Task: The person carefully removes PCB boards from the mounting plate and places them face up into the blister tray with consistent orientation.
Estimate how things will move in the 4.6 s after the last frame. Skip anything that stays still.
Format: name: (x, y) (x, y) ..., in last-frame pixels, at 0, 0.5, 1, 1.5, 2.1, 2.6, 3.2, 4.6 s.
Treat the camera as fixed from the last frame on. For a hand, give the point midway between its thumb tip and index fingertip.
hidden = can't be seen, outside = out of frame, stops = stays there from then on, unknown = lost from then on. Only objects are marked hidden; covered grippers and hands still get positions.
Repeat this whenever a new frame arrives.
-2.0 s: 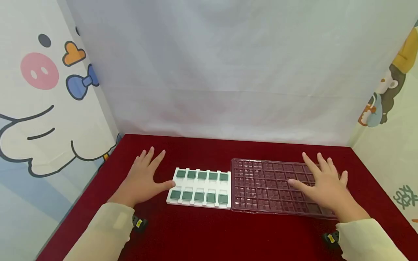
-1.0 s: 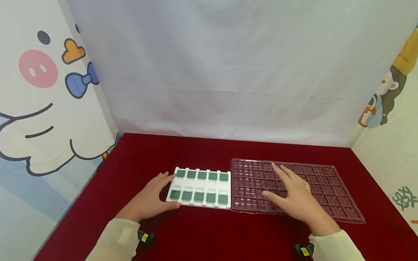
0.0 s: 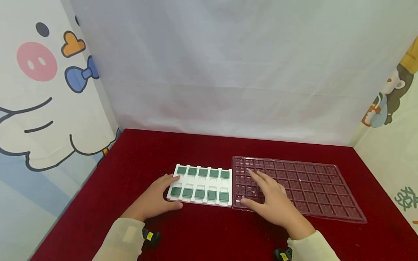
small green square PCB: (224, 196) (224, 196) (224, 196) (224, 196) (224, 196) (224, 196) (224, 196) (234, 196)
right hand: (240, 181) (234, 184) (226, 188) (222, 192) (221, 193) (219, 194) (219, 194) (228, 193)

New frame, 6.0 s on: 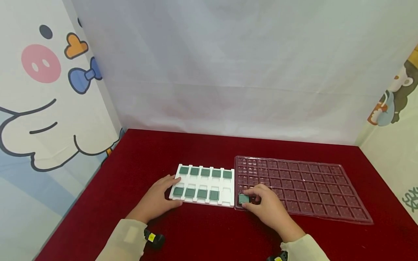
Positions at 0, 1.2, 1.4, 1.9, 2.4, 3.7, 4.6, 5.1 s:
right hand: (238, 195) (233, 194) (230, 192) (220, 190) (214, 190) (208, 192) stops

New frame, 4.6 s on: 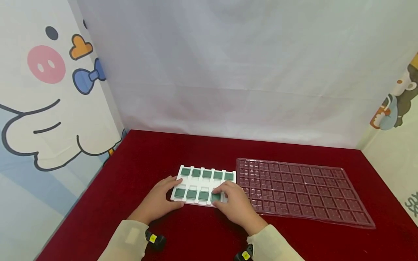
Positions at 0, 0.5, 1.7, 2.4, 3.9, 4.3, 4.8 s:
small green square PCB: (216, 197) (218, 197) (237, 200) (250, 201) (258, 203) stops
right hand: (210, 194) (212, 193) (230, 197) (241, 197) (249, 198) stops

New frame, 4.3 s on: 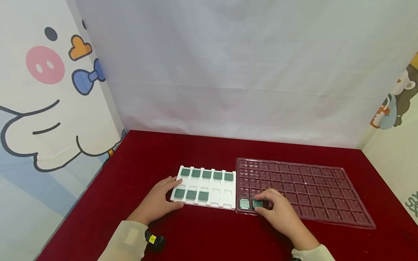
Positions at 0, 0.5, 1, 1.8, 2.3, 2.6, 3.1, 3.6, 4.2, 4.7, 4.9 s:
right hand: (249, 199) (249, 200) (249, 199) (241, 197) (233, 195) (230, 194) (225, 194) (220, 195) (212, 195) (207, 193) (205, 193)

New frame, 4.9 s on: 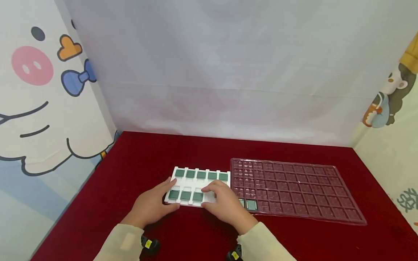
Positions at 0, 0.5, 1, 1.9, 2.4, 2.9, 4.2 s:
small green square PCB: (198, 196) (198, 196) (198, 196) (198, 196) (199, 196) (201, 197) (214, 199)
right hand: (200, 193) (196, 193) (195, 193) (194, 193) (194, 193) (196, 194) (209, 196)

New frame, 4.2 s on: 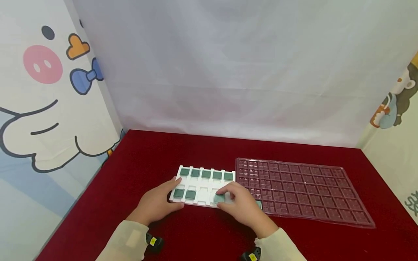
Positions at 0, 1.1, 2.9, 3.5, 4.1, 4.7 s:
small green square PCB: (219, 198) (243, 201) (270, 203) stops
right hand: (214, 195) (236, 197) (260, 198) (260, 199) (260, 199) (254, 195)

